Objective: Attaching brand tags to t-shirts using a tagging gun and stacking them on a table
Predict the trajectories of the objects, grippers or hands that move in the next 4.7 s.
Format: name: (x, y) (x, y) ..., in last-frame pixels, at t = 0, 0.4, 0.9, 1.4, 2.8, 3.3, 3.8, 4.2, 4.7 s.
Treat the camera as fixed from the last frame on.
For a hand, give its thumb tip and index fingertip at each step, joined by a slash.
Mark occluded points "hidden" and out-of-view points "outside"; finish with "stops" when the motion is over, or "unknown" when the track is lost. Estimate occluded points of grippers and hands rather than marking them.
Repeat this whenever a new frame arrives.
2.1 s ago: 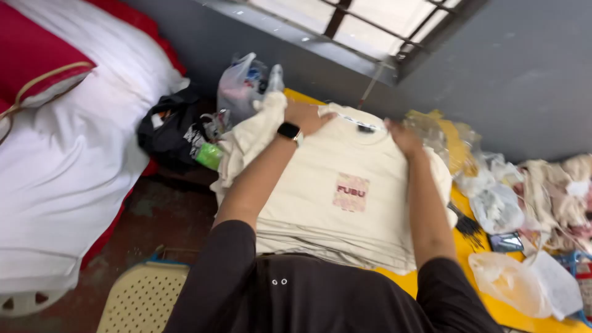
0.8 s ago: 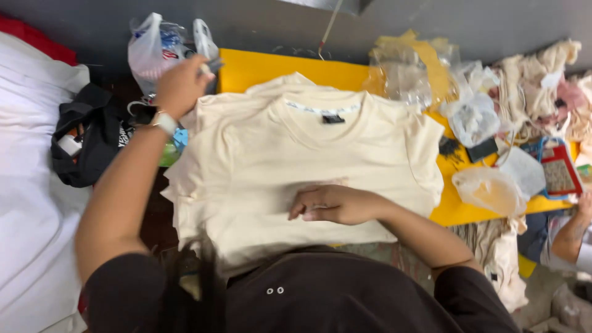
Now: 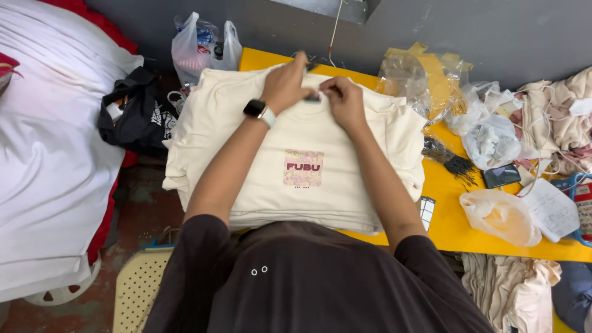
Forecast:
cream FUBU t-shirt: (301, 157) (300, 154) (301, 151) (302, 152) (303, 151) (303, 149) (303, 147) (299, 146) (289, 139)
small thread snips: (305, 65) (303, 76) (301, 78) (303, 86) (308, 89) (303, 81) (303, 75) (232, 43) (251, 34)
left hand: (314, 93)/(306, 66) (308, 107)/(299, 75) (306, 88)/(295, 77) (305, 93)/(296, 85) (306, 100)/(303, 85) (306, 86)/(297, 80) (305, 76)/(299, 75) (232, 47)/(227, 43) (250, 38)/(248, 37)
right hand: (324, 89)/(322, 85) (316, 93)/(314, 92) (319, 85)/(322, 87) (316, 85)/(321, 88) (324, 93)/(320, 87) (323, 90)/(321, 87) (320, 94)/(322, 88) (325, 91)/(320, 90) (289, 74)/(289, 74)

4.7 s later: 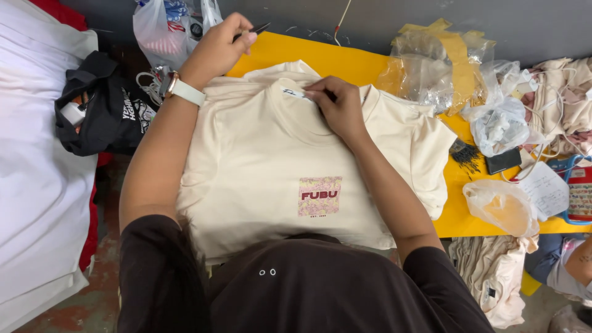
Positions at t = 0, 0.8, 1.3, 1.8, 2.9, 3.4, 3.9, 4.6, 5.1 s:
cream FUBU t-shirt: (310, 174) (309, 175) (309, 175) (311, 174) (318, 174) (317, 163) (315, 171) stops
small thread snips: (253, 31) (290, 86) (298, 94) (292, 84) (255, 67) hidden hidden hidden hidden
small barcode tag: hidden hidden hidden hidden hidden hidden (408, 199) (412, 200) (396, 205)
left hand: (252, 37)/(249, 33) (287, 95)/(283, 83) (294, 97)/(290, 90) (290, 90)/(286, 82) (260, 74)/(260, 71) (246, 70)/(255, 52) (306, 162)/(304, 147) (434, 221)/(438, 211) (420, 211)/(416, 210)
right hand: (308, 91)/(307, 91) (305, 95)/(309, 90) (311, 89)/(313, 92) (329, 79)/(324, 90) (391, 96)/(387, 106) (390, 147)/(399, 134) (409, 198)/(414, 188) (421, 193)/(422, 192) (434, 196)/(443, 186)

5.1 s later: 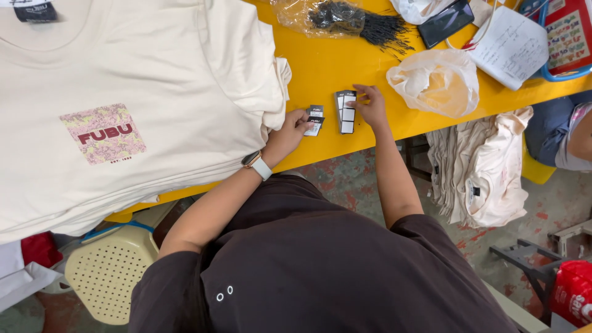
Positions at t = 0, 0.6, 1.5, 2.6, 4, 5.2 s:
small barcode tag: (313, 126) (322, 130) (320, 124) (304, 133) (310, 145) (207, 103)
long white price tag: (348, 111) (344, 113) (312, 139) (295, 145) (301, 157) (184, 144)
black tag string: hidden hidden (401, 32) outside (399, 57) (209, 103)
left hand: (311, 123)/(307, 123) (321, 124)/(315, 122) (315, 118)/(322, 101) (294, 140)/(301, 126) (303, 148)/(313, 131) (168, 118)/(158, 102)
right hand: (348, 102)/(354, 85) (350, 96)/(353, 88) (399, 34)/(402, 31) outside (398, 51)/(401, 51) (210, 101)/(205, 88)

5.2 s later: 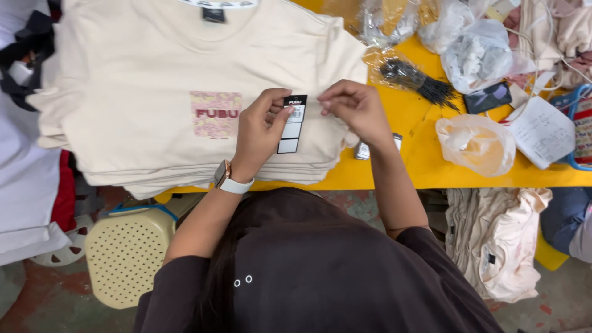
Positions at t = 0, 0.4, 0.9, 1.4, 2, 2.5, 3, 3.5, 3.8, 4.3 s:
small barcode tag: (295, 108) (211, 79) (204, 73) (200, 70) hidden hidden (256, 71) (248, 70) (255, 72) (253, 60)
long white price tag: (290, 131) (215, 106) (207, 100) (203, 93) (185, 84) (169, 76) (239, 87) (233, 86) (236, 87) (242, 66)
black tag string: (322, 104) (265, 117) (213, 68) (210, 65) (210, 74) (223, 98) (260, 64) (227, 12) (222, 3) (221, 9)
left hand: (289, 107)/(288, 92) (207, 80)/(200, 64) (203, 74)/(197, 58) (203, 75)/(201, 61) (204, 85)/(207, 73) (205, 84)/(208, 85) (204, 35)/(202, 13) (211, 17)/(212, 16) (210, 17)/(212, 16) (270, 94)/(276, 93)
right hand: (323, 102)/(324, 91) (257, 87)/(257, 67) (221, 68)/(218, 68) (220, 69)/(218, 73) (221, 76)/(217, 76) (213, 73)/(212, 74) (244, 18)/(238, 9) (226, 20)/(221, 0) (228, 25)/outside (227, 33)/(222, 4)

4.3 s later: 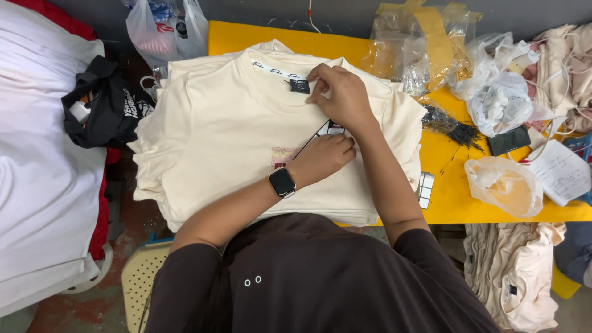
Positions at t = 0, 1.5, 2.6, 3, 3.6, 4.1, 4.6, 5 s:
cream FUBU t-shirt: (287, 146) (287, 146) (287, 146) (287, 146) (287, 146) (287, 145) (258, 307) outside
small barcode tag: (335, 128) (294, 114) (286, 111) (283, 110) (303, 113) (303, 113) (274, 247) hidden
long white price tag: (323, 131) (296, 136) (293, 136) (286, 130) (297, 137) (297, 137) (293, 271) hidden
black tag string: (310, 85) (282, 92) (271, 96) (263, 96) (282, 100) (282, 100) (243, 265) hidden
left hand: (342, 153)/(348, 152) (271, 92)/(277, 90) (265, 88)/(265, 90) (258, 100)/(259, 99) (242, 142)/(242, 139) (188, 212)/(179, 220) outside outside
right hand: (310, 103)/(312, 82) (287, 86)/(282, 92) (266, 98)/(261, 101) (265, 101)/(263, 99) (341, 159)/(352, 148) (384, 198)/(395, 199) (364, 242)/(364, 244) (151, 251)/(151, 250)

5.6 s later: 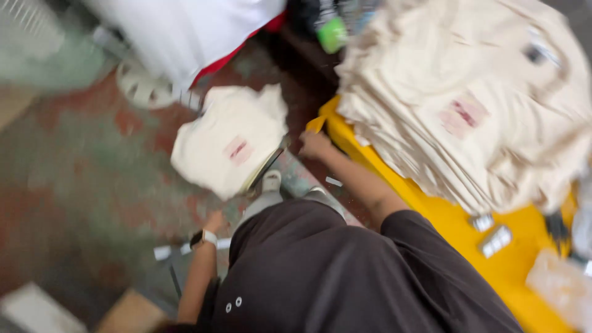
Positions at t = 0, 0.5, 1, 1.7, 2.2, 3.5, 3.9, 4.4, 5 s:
small barcode tag: hidden (475, 226) (475, 226) (486, 229) (481, 226) (544, 232) (570, 230) outside hidden
long white price tag: (496, 241) (496, 241) (496, 241) (496, 241) (490, 247) (529, 236) (554, 235) outside hidden
black tag string: hidden hidden hidden hidden hidden (573, 246) outside outside (583, 137)
left hand: (231, 218)/(227, 212) (367, 188)/(367, 181) (456, 248)/(454, 245) (481, 229)/(479, 223) (479, 226)/(478, 224) (539, 230)/(548, 224) (567, 227)/(572, 221) outside (577, 137)/outside
right hand: (299, 148)/(301, 141) (435, 230)/(437, 227) (473, 228)/(483, 220) (497, 232)/(502, 228) (500, 241)/(506, 244) (582, 246)/(584, 247) outside outside (574, 141)/(587, 131)

